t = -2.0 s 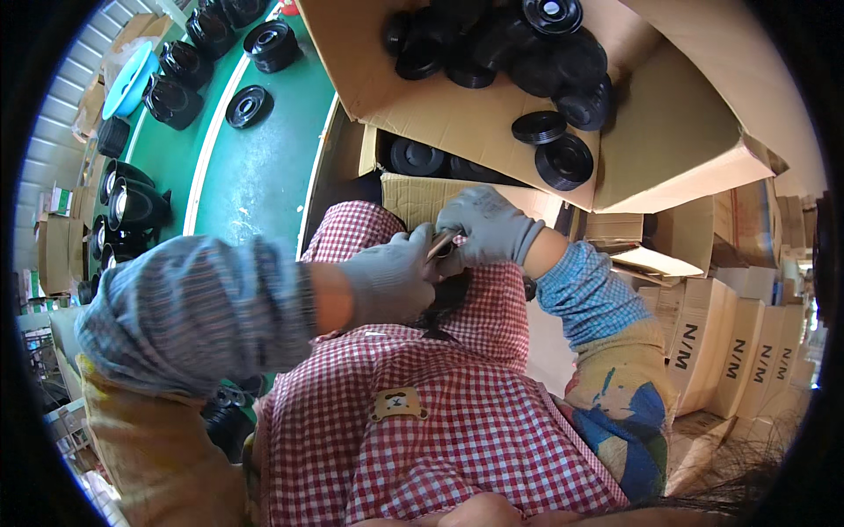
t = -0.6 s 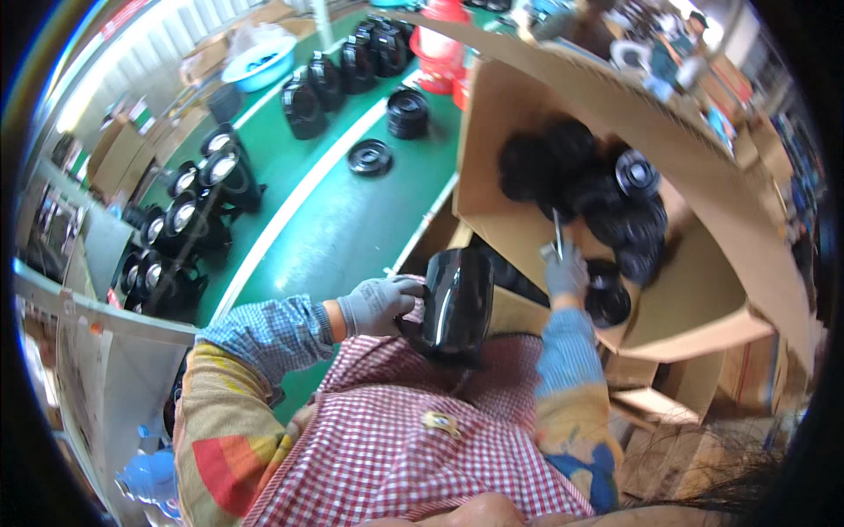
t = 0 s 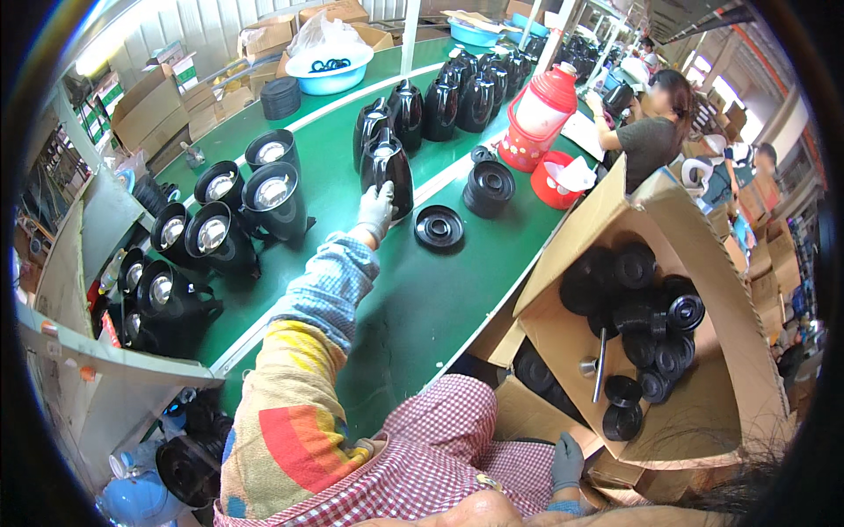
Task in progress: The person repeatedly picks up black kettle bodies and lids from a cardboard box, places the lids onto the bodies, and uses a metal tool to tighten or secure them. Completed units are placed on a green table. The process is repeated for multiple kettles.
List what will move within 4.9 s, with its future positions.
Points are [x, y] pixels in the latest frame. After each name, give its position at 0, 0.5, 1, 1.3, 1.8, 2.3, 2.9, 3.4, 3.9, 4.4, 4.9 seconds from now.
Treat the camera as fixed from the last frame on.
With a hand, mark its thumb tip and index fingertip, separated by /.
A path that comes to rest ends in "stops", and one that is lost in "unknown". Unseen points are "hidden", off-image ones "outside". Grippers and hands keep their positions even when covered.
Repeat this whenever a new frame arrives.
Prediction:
glossy black kettle body: [388, 178] [377, 141] stops
glossy black kettle body: [276, 202] [276, 202] [279, 201] [430, 289] [526, 450] [500, 478] [528, 485] [528, 485] [519, 488] [512, 494] [505, 493]
round black plastic lid: [622, 390] [622, 390] [622, 390] [622, 390] [622, 390] [622, 390] [638, 392] [567, 471] [557, 470] [532, 479] [522, 480]
left hand: [387, 183]/[387, 188] [387, 154]/[372, 151] [287, 207]/[289, 183] [406, 314]/[425, 286] [522, 493]/[542, 475] [470, 500]/[485, 487] [535, 427]/[553, 413] [546, 463]/[566, 449] [501, 505]/[517, 482] [529, 444]/[535, 453] [527, 453]/[527, 458]
right hand: [559, 443]/[562, 435] [562, 453]/[566, 448] [551, 437]/[554, 431] [559, 437]/[565, 423] [551, 446]/[544, 442] [534, 437]/[535, 423] [622, 401]/[621, 399] [581, 481]/[570, 458] [569, 483]/[563, 463] [536, 483]/[537, 472] [526, 475]/[532, 483]

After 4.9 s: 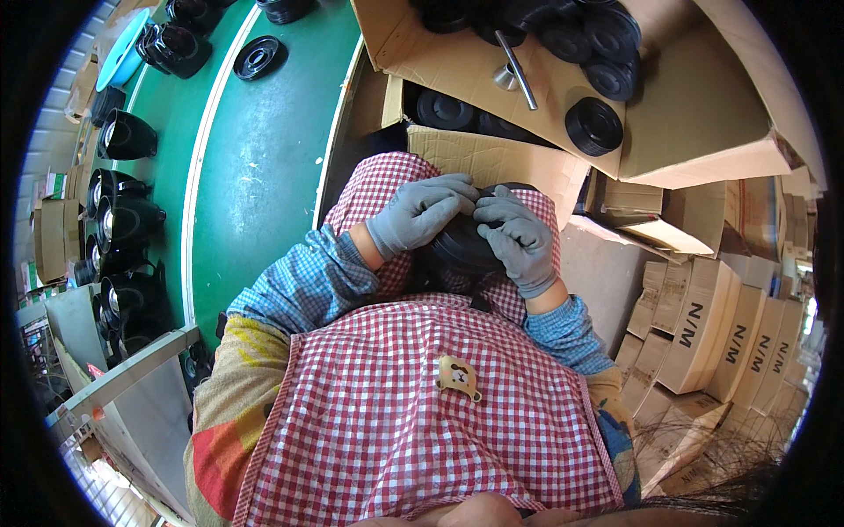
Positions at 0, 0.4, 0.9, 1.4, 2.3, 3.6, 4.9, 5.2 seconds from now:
metal T-handle tool: [513, 71] [513, 71] [513, 71] [513, 71] [513, 71] [513, 71] [479, 203] [479, 212]
glossy black kettle body: [456, 266] [457, 266] [462, 267] [466, 265] [448, 252] [471, 254] stops
round black plastic lid: [467, 238] [465, 237] [469, 238] [471, 225] [466, 221] [474, 222] [477, 237] [478, 240]
left hand: [454, 200]/[468, 208] [456, 196]/[470, 207] [453, 223]/[466, 214] [458, 244]/[466, 168] [447, 218]/[448, 154] [487, 206]/[500, 198] [449, 217]/[453, 194] [448, 234]/[447, 204]
right hand: [481, 232]/[495, 239] [482, 230]/[495, 235] [481, 228]/[482, 223] [473, 230]/[473, 196] [450, 253]/[452, 214] [467, 267]/[433, 222] [515, 196]/[485, 182] [503, 219]/[490, 201]

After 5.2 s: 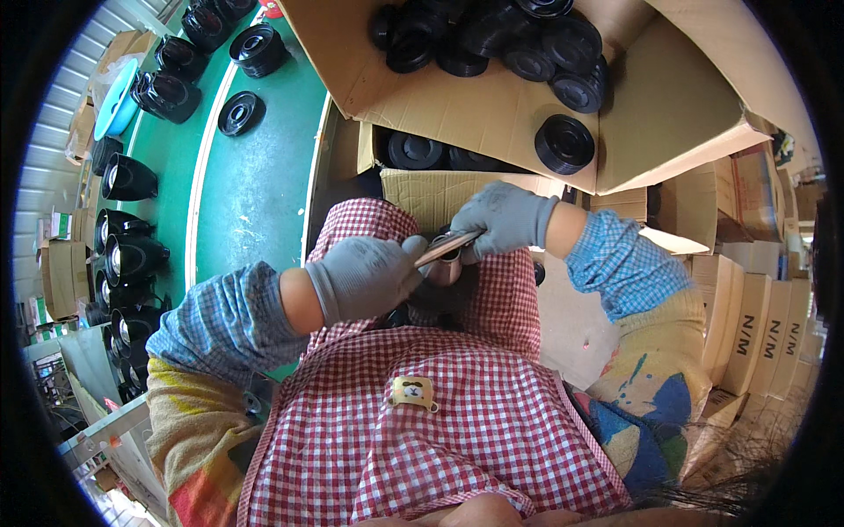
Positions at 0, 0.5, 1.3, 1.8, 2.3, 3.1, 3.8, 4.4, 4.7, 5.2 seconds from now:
metal T-handle tool: [446, 250] [448, 252] [414, 218] [423, 234] [456, 236] [491, 101] stops
glossy black kettle body: [438, 298] [438, 298] [438, 298] [438, 298] [438, 298] [352, 204] [157, 122] [145, 129] stops
glossy black kettle body: [129, 179] [129, 179] [129, 179] [129, 179] [129, 179] [129, 179] [129, 179] [127, 177] [143, 175] [425, 286]
round black plastic lid: [442, 279] [442, 279] [419, 261] [404, 249] [454, 261] hidden hidden hidden hidden hidden
left hand: [413, 277]/[412, 247] [428, 254]/[410, 252] [450, 297]/[466, 273] [509, 303]/[501, 286] [416, 289]/[403, 293] [303, 248]/[301, 230] [164, 123]/[166, 134] [131, 174]/[122, 164] [156, 202]/[140, 190] [380, 287]/[393, 276]
right hand: [471, 254]/[459, 238] [459, 273]/[433, 235] [513, 186]/[427, 173] [394, 196]/[397, 221] [463, 246]/[475, 230] [492, 160]/[489, 145] [509, 228]/[513, 219] [494, 225]/[498, 220] [471, 211]/[471, 200] [454, 256]/[444, 226]

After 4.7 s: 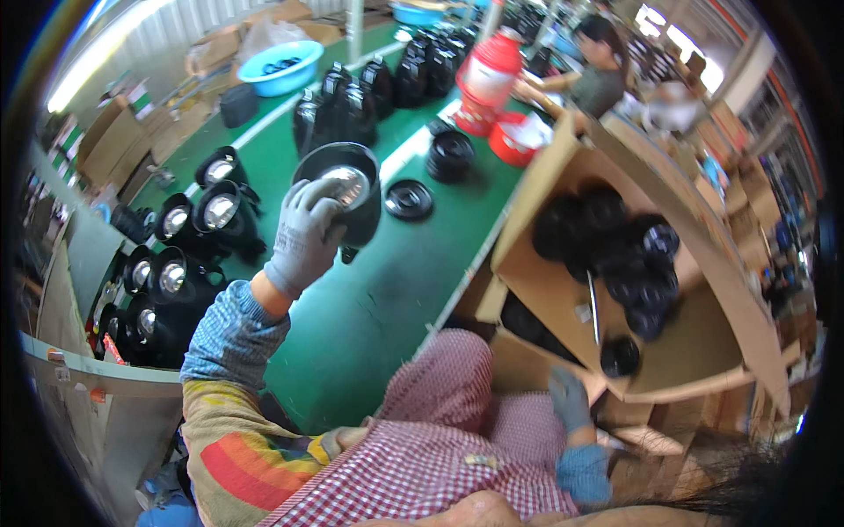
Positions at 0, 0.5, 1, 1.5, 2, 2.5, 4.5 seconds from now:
glossy black kettle body: [340, 195] [513, 425] [502, 424] [518, 392] hidden hidden hidden
left hand: [335, 230]/[337, 209] [486, 415]/[507, 412] [474, 397]/[498, 395] [259, 253]/[257, 235] [204, 206]/[196, 187] [212, 194]/[219, 179] unknown
right hand: [550, 382]/[551, 374] [542, 411]/[541, 389] [531, 423]/[546, 396] [538, 378]/[539, 357] unknown

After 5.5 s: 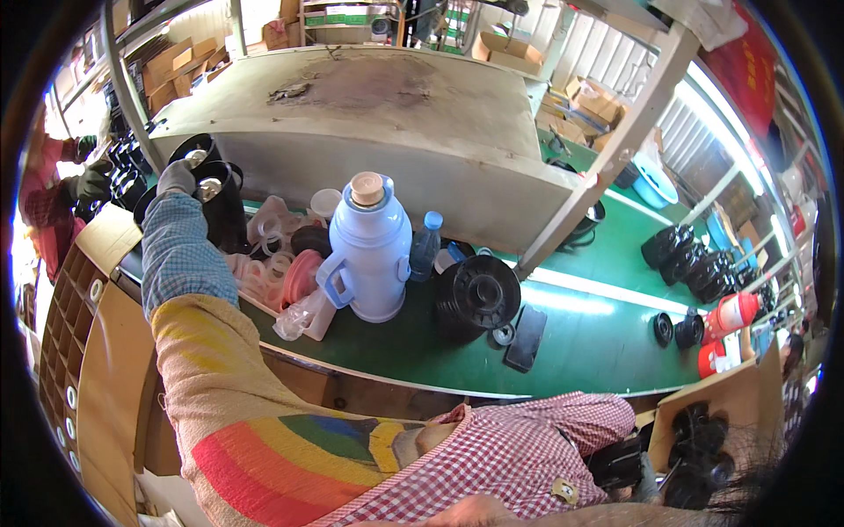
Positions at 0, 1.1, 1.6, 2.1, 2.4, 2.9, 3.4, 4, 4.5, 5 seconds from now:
glossy black kettle body: hidden [607, 459] [606, 463] [632, 474] [638, 482] [640, 470] [654, 463] [650, 466] [644, 475] [642, 472]
round black plastic lid: [662, 329] [662, 329] [662, 329] [662, 329] [662, 329] [662, 329] [653, 327] [670, 461] [643, 476] [640, 472]
glossy black kettle body: [153, 207] [186, 185] hidden hidden hidden hidden hidden hidden hidden hidden
left hand: [184, 170]/[189, 164] [173, 160]/[171, 149] [279, 61]/[281, 30] [602, 454]/[631, 457] [593, 473]/[610, 473] [646, 386]/[650, 382] [638, 340]/[641, 334] [669, 438]/[681, 431] [646, 461]/[635, 470] [644, 463]/[634, 471]

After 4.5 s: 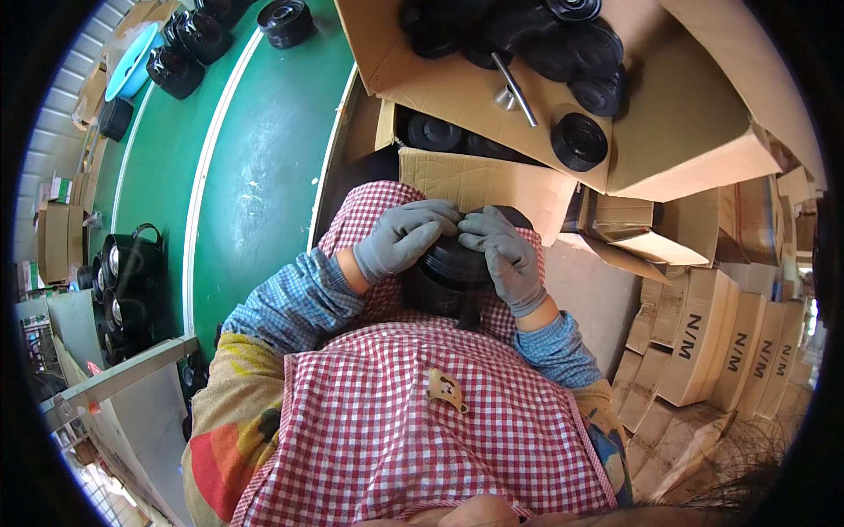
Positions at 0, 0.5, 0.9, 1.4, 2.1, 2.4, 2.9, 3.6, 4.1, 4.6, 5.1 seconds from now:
glossy black kettle body: [446, 281] [439, 278] [447, 282] [447, 282] [445, 282] [448, 285] [445, 284] [473, 283] [468, 282] [458, 282] [443, 274]
round black plastic lid: [458, 256] [447, 258] [454, 258] [462, 253] [459, 253] [460, 254] [461, 249] [475, 253] [470, 246] [464, 245] [448, 245]
left hand: [435, 225]/[451, 232] [438, 227]/[453, 234] [440, 249]/[451, 243] [443, 251]/[456, 235] [441, 245]/[454, 240] [442, 251]/[455, 245] [446, 245]/[457, 232] [462, 290]/[475, 209] [456, 281]/[462, 200] [444, 245]/[442, 182] [460, 217]/[471, 201]
right hand: [478, 258]/[463, 241] [467, 272]/[462, 254] [476, 251]/[462, 242] [472, 275]/[468, 228] [465, 289]/[462, 237] [468, 290]/[462, 240] [466, 274]/[466, 229] [485, 236]/[472, 204] [472, 256]/[468, 209] [462, 274]/[461, 220] [452, 291]/[426, 214]

